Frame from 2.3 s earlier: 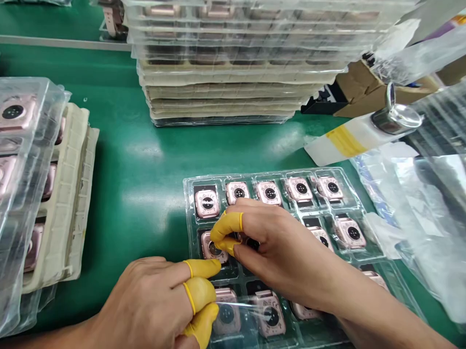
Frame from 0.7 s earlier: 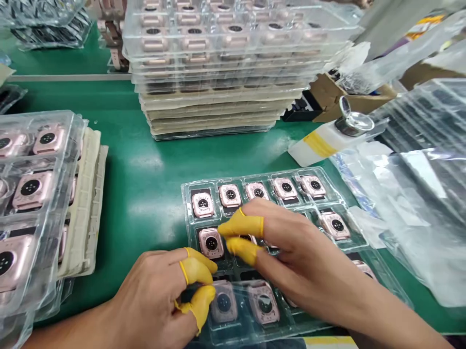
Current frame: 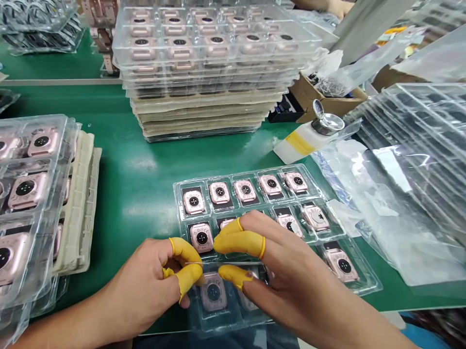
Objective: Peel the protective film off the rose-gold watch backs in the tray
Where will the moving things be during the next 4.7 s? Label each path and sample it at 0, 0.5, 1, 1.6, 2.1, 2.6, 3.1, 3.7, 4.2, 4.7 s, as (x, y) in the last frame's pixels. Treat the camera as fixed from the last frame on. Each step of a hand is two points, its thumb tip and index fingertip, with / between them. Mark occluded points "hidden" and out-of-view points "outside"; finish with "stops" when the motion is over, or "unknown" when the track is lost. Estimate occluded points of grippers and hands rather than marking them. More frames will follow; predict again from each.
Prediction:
clear plastic film sheet: (224, 297) (224, 292) (233, 297) (260, 283) (262, 285) (264, 290) (261, 286) (257, 291) (244, 323) (253, 305)
clear tray of rose-gold watch cases: (261, 237) (261, 237) (261, 237) (261, 237) (261, 237) (261, 237) (261, 237) (261, 237) (237, 245) (238, 242)
left hand: (203, 271)/(203, 281) (200, 273)/(200, 281) (204, 270)/(205, 283) (226, 263)/(231, 274) (229, 264)/(233, 275) (233, 267)/(235, 279) (229, 268)/(232, 276) (222, 271)/(225, 282) (203, 289)/(207, 307) (220, 274)/(230, 280)
right hand: (231, 264)/(217, 257) (230, 262)/(219, 270) (265, 249)/(264, 257) (252, 224)/(258, 232) (246, 224)/(255, 233) (246, 224)/(248, 236) (257, 219)/(257, 225) (246, 221)/(245, 231) (316, 279)/(297, 262) (269, 280)/(273, 297)

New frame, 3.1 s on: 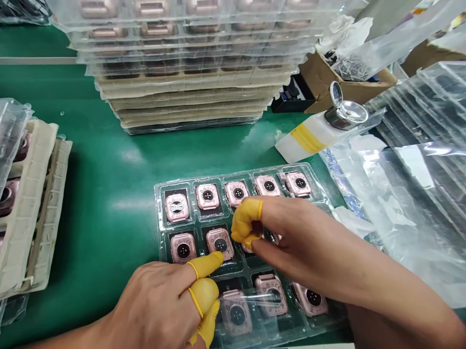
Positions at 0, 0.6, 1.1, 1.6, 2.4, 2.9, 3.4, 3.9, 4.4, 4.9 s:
clear plastic film sheet: (243, 318) (237, 325) outside outside outside (214, 340) (219, 342) (237, 323) (237, 320) (232, 318)
clear tray of rose-gold watch cases: (249, 244) (249, 244) (223, 255) stops
left hand: (207, 294)/(211, 300) (198, 296)/(202, 308) (169, 325)/outside (194, 304)/(205, 313) (196, 300)/(199, 316) (200, 289)/(198, 303) (199, 290)/(202, 300) (191, 287)/(217, 285) (202, 284)/(214, 290) (205, 284)/(213, 290)
right hand: (246, 233)/(244, 241) (233, 233)/(231, 244) (310, 314)/(289, 294) (251, 318)/(255, 340) (239, 301)/(226, 317) (238, 295)/(237, 305) (265, 277)/(269, 306) (254, 247)/(243, 253) (247, 241)/(238, 252) (241, 240)/(238, 256)

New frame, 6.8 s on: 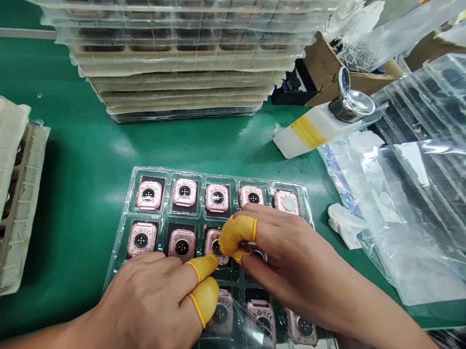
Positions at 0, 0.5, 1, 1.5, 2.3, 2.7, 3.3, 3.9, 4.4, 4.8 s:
clear plastic film sheet: (232, 322) (232, 321) (234, 324) (232, 323) outside outside outside outside outside outside
left hand: (204, 286)/(208, 294) (197, 285)/(210, 296) (196, 287)/(207, 294) (194, 291)/(204, 302) (181, 303)/(198, 305) (207, 336)/(219, 311) outside (231, 344)/outside (242, 343)/outside outside/(238, 334)
right hand: (236, 241)/(228, 256) (240, 243)/(228, 255) (239, 232)/(235, 238) (227, 235)/(227, 244) (255, 319)/(246, 283) outside outside outside outside outside

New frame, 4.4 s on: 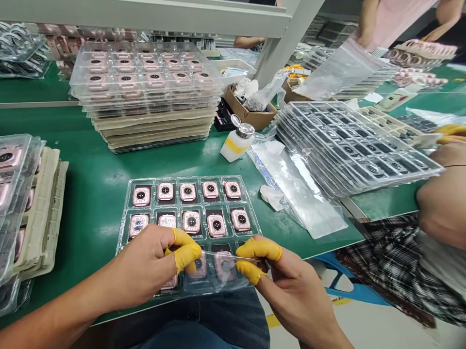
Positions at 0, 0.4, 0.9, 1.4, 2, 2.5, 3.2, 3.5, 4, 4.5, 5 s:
clear plastic film sheet: (221, 273) (216, 270) (220, 268) (217, 269) (217, 268) (215, 268) (213, 274) (210, 269) (217, 270) (221, 271) (222, 273)
left hand: (200, 247)/(196, 272) (201, 257)/(202, 251) (200, 265)/(201, 256) (199, 259)/(204, 253) (200, 256)/(198, 266) (199, 252)/(197, 264) (206, 270)/(208, 255) (199, 254)/(204, 258) (192, 238)/(192, 231) (202, 257)/(213, 263) (211, 264)/(215, 254)
right hand: (242, 261)/(238, 261) (245, 263)/(238, 260) (247, 268)/(238, 259) (225, 267)/(217, 245) (225, 262)/(219, 262) (225, 263)/(219, 265) (224, 264)/(218, 266) (221, 264)/(215, 257) (235, 260)/(232, 258) (239, 262)/(232, 268) (241, 262)/(235, 264)

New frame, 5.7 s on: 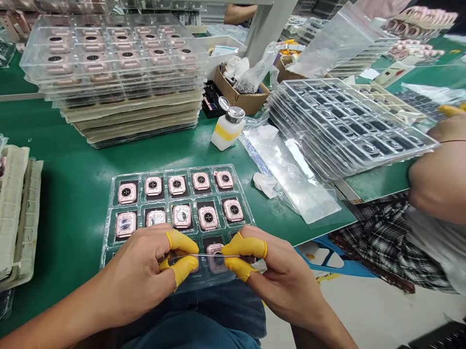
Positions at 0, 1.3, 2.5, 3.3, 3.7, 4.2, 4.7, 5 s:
clear plastic film sheet: (210, 266) (231, 251) (224, 245) (225, 247) (224, 248) (224, 247) (224, 251) (230, 266)
left hand: (192, 259)/(200, 261) (198, 245)/(205, 255) (206, 233)/(211, 248) (203, 234)/(211, 249) (203, 235)/(210, 248) (202, 239)/(208, 252) (213, 246)/(210, 251) (211, 260)/(215, 266)

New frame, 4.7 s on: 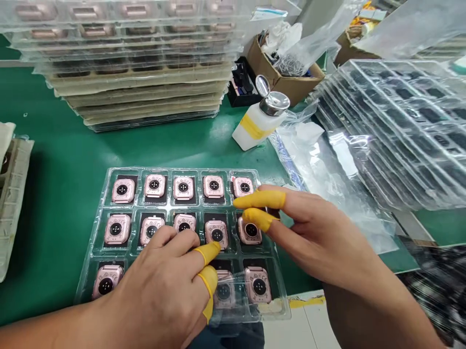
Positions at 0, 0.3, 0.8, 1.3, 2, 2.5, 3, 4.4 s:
clear plastic film sheet: (232, 293) (238, 322) (267, 297) (263, 286) (276, 281) (274, 281) (274, 284) (272, 286)
left hand: (217, 285)/(212, 285) (213, 305)/(217, 311) (233, 268)/(241, 282) (228, 259)/(230, 270) (237, 258)/(240, 272) (234, 269)/(234, 278) (251, 274)/(249, 274) (244, 271)/(233, 281)
right hand: (248, 217)/(235, 215) (255, 311)/(241, 301) (292, 279)/(281, 279) (286, 264)/(278, 255) (284, 227)/(284, 227) (270, 222)/(264, 227) (266, 222)/(262, 227) (254, 215)/(259, 225)

